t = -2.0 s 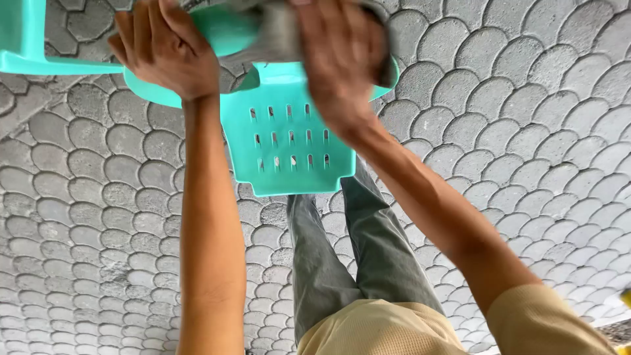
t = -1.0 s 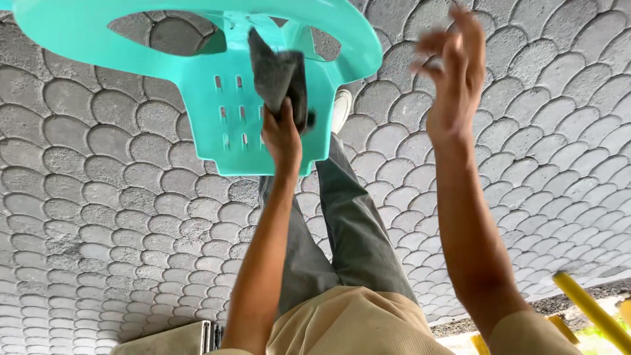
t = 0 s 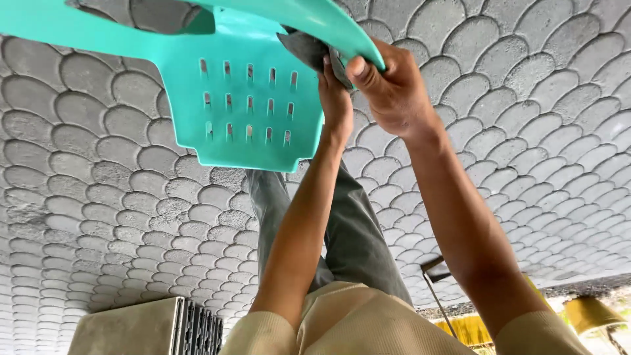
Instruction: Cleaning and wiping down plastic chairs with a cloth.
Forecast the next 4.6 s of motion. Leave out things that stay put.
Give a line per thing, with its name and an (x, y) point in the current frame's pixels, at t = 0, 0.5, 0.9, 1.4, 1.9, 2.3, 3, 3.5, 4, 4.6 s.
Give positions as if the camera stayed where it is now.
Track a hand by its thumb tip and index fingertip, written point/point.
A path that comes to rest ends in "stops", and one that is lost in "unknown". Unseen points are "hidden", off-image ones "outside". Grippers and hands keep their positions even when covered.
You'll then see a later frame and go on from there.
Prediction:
gray cloth: (310, 51) (303, 56) (257, 47) (307, 51) (196, 51) (291, 117) outside (62, 145) (208, 160) hidden
small turquoise plastic chair: (246, 69) (241, 65) (248, 77) (248, 75) (251, 81) (256, 79) (246, 69) (243, 156) (321, 154) outside
left hand: (327, 62)/(337, 52) (296, 78)/(290, 67) (239, 60)/(243, 46) (307, 80)/(299, 62) (206, 81)/(188, 67) (282, 136)/(282, 130) outside (108, 184)/(69, 156) (238, 210)/(203, 181) unknown
right hand: (354, 66)/(358, 84) (364, 61)/(368, 82) (338, 71)/(329, 68) (346, 71)/(334, 68) (343, 72)/(331, 70) (365, 64)/(370, 67) (352, 66)/(358, 51) (329, 211)/(334, 198) (462, 263)/(463, 266) unknown

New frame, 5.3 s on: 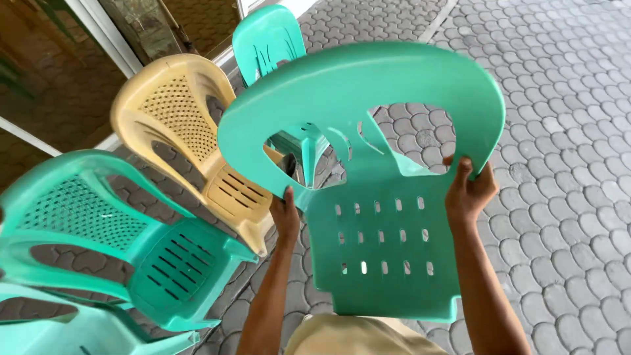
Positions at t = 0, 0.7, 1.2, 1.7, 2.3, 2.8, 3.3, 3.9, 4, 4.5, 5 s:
gray cloth: (284, 166) (261, 45) (263, 70) (264, 87) (290, 109) (362, 194) (409, 253) outside outside outside outside
small turquoise plastic chair: (373, 192) (311, 88) (290, 101) (287, 115) (293, 112) stops
left hand: (291, 187)/(292, 192) (269, 61)/(265, 65) (255, 78)/(252, 83) (276, 84)/(277, 95) (306, 107)/(302, 117) (374, 183)/(381, 194) (410, 238)/(421, 238) outside outside outside outside
right hand: (465, 154)/(451, 161) outside (315, 7)/(318, 16) (309, 57)/(312, 51) (300, 113)/(298, 117) (331, 157)/(328, 163) (359, 219)/(357, 225) outside outside (261, 308)/(266, 307) outside

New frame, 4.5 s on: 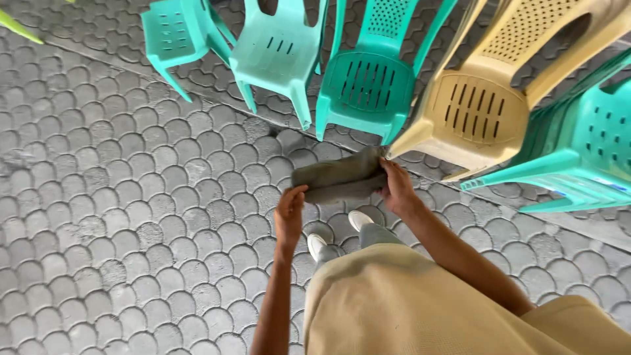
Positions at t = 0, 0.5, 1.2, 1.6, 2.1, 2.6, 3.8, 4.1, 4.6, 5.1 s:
gray cloth: (340, 177) (281, 193) (175, 101) (133, 70) outside outside (93, 44) (119, 80) (134, 142) (135, 188)
small turquoise plastic chair: (179, 30) (179, 30) (179, 30) (179, 30) (179, 30) (179, 30) (145, 45) (158, 64) (157, 107) (191, 164)
left hand: (301, 195)/(307, 187) (240, 195)/(244, 185) (131, 118)/(136, 112) (85, 79)/(92, 75) outside outside (89, 48)/(102, 45) (125, 98)/(128, 87) (147, 157)/(145, 147) (141, 206)/(148, 204)
right hand: (382, 158)/(381, 164) (337, 168)/(340, 173) (205, 61)/(216, 69) (157, 28)/(159, 35) outside outside (93, 20)/(103, 28) (106, 57)/(114, 67) (131, 126)/(143, 133) (176, 197)/(182, 205)

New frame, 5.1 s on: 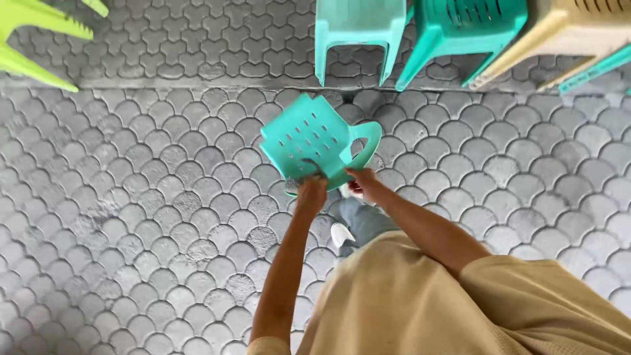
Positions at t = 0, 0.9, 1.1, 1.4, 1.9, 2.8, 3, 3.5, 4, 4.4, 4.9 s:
gray cloth: (310, 172) (531, 166) (524, 162) (523, 163) (525, 178) (527, 162) (497, 143) (475, 143) (481, 145) (504, 149) (497, 151)
small turquoise plastic chair: (317, 146) (473, 156) (533, 159) (557, 157) (557, 157) (515, 166) (523, 166) (523, 168) (526, 169) (521, 170) (519, 173)
left hand: (323, 187)/(325, 184) (510, 185)/(503, 180) (516, 179)/(507, 173) (555, 175)/(547, 174) (533, 151)/(525, 152) (471, 134)/(468, 126) stops
right hand: (346, 170)/(350, 178) (573, 141)/(577, 146) outside (573, 160)/(564, 159) (543, 162)/(540, 168) (501, 159)/(522, 155) (475, 150)/(494, 139) (464, 153)/(480, 138) (489, 157)/(505, 152) (493, 153)/(511, 146) (487, 150)/(507, 146)

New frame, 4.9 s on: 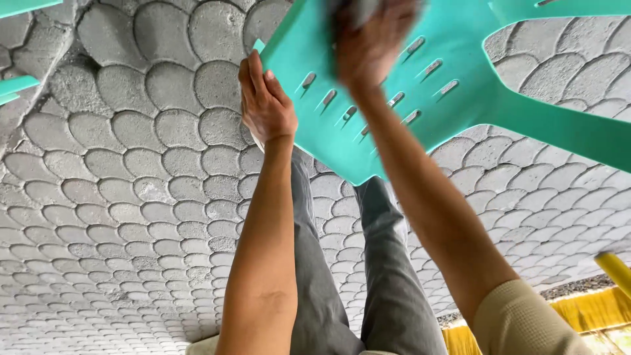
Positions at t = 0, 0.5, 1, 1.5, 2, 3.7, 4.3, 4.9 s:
gray cloth: (363, 14) (467, 40) (391, 57) (459, 76) (349, 110) hidden (332, 73) (418, 126)
small turquoise plastic chair: (424, 69) (401, 77) (410, 81) (408, 80) (410, 82) (362, 125) (373, 97) (384, 58)
left hand: (269, 70)/(256, 51) (271, 71)/(260, 51) (267, 67)/(254, 49) (271, 62)/(254, 47) (272, 67)/(256, 53) (248, 132)/(243, 154) (270, 140)/(254, 149) unknown
right hand: (344, 21)/outside (446, 46)/(484, 23) (380, 86)/(387, 49) (425, 108)/(441, 82) (362, 147)/(353, 109) unknown

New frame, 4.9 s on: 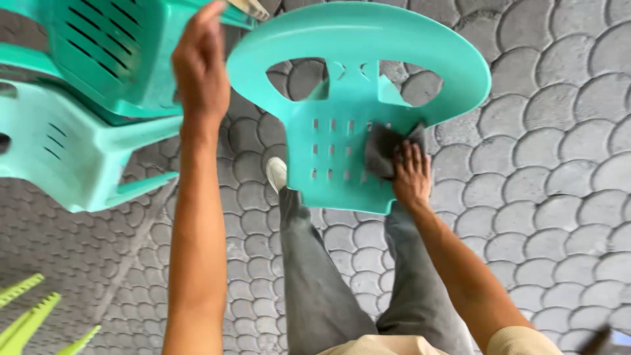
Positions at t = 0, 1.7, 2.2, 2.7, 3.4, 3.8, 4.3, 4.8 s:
gray cloth: (390, 148) (256, 2) (358, 67) (426, 110) (441, 89) (411, 133) (392, 161) (397, 162)
small turquoise plastic chair: (353, 110) (349, 115) (342, 111) (335, 124) (343, 133) (319, 130) (325, 132) (345, 130)
left hand: (219, 35)/(225, 16) (255, 33)/(251, 31) (264, 7)/(264, 27) (468, 55)/(437, 60) (491, 61)/(452, 61) unknown
right hand: (397, 172)/(396, 150) (240, 31)/(258, 4) unknown

